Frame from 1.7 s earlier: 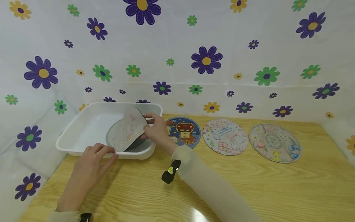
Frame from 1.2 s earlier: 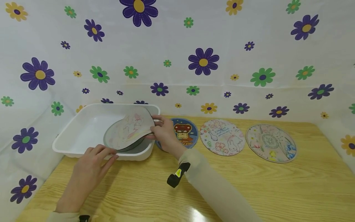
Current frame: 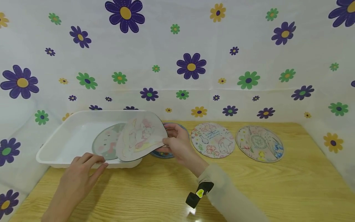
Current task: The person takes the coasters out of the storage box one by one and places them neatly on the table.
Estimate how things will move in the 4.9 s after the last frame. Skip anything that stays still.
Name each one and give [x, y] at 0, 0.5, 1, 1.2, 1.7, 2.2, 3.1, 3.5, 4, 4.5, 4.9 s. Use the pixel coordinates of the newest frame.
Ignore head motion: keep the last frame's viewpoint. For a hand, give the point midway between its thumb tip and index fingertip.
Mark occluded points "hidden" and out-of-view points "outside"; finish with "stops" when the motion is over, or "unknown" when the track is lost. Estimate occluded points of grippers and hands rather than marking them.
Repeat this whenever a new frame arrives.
pale pink moon cartoon coaster: [141, 138] [155, 141] [167, 145] [175, 147] [194, 147] [215, 151] [243, 174] [248, 179] [248, 182] stops
right hand: [158, 131] [170, 134] [183, 137] [190, 138] [207, 137] [225, 143] [250, 164] [254, 167] stops

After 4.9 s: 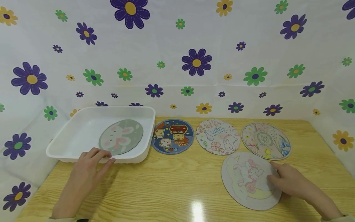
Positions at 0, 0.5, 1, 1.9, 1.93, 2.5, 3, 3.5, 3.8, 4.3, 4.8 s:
green bunny coaster: [121, 137] [121, 137] [121, 137] [121, 137] [121, 137] [121, 137] [121, 137] [114, 151] stops
white plastic storage box: [103, 134] [103, 134] [103, 134] [98, 142] [98, 142] [95, 151] stops
left hand: [111, 156] [112, 156] [111, 156] [109, 166] [109, 167] [109, 178] stops
right hand: [257, 165] [257, 164] [251, 161] [226, 156] [225, 156] [192, 150] [138, 143] [124, 145] [124, 147] [121, 150] [119, 144]

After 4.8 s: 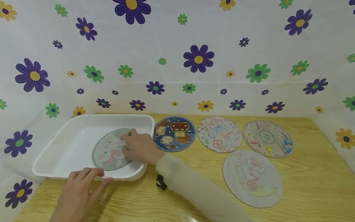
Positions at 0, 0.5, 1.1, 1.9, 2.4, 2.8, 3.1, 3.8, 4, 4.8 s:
green bunny coaster: [116, 149] [116, 148] [115, 149] [113, 150] [113, 148] [114, 142] [124, 137] [140, 136] [144, 135] [156, 138]
white plastic storage box: [96, 146] [96, 146] [96, 147] [96, 147] [97, 146] [97, 145] [98, 142] [101, 137] [101, 137] [102, 134]
left hand: [108, 173] [108, 173] [108, 174] [108, 174] [108, 173] [107, 170] [108, 167] [110, 161] [110, 160] [111, 157]
right hand: [120, 141] [119, 137] [124, 145] [123, 142] [121, 134] [127, 129] [139, 126] [155, 125] [158, 125] [170, 127]

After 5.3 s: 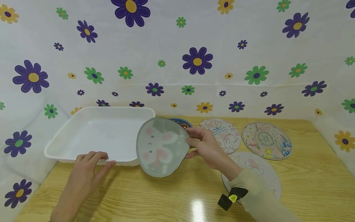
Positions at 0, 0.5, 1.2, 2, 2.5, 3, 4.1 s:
green bunny coaster: [163, 147] [170, 153] [178, 161] [189, 171] [192, 175] stops
right hand: [179, 133] [186, 137] [192, 143] [200, 151] [204, 156] [206, 159] [208, 159]

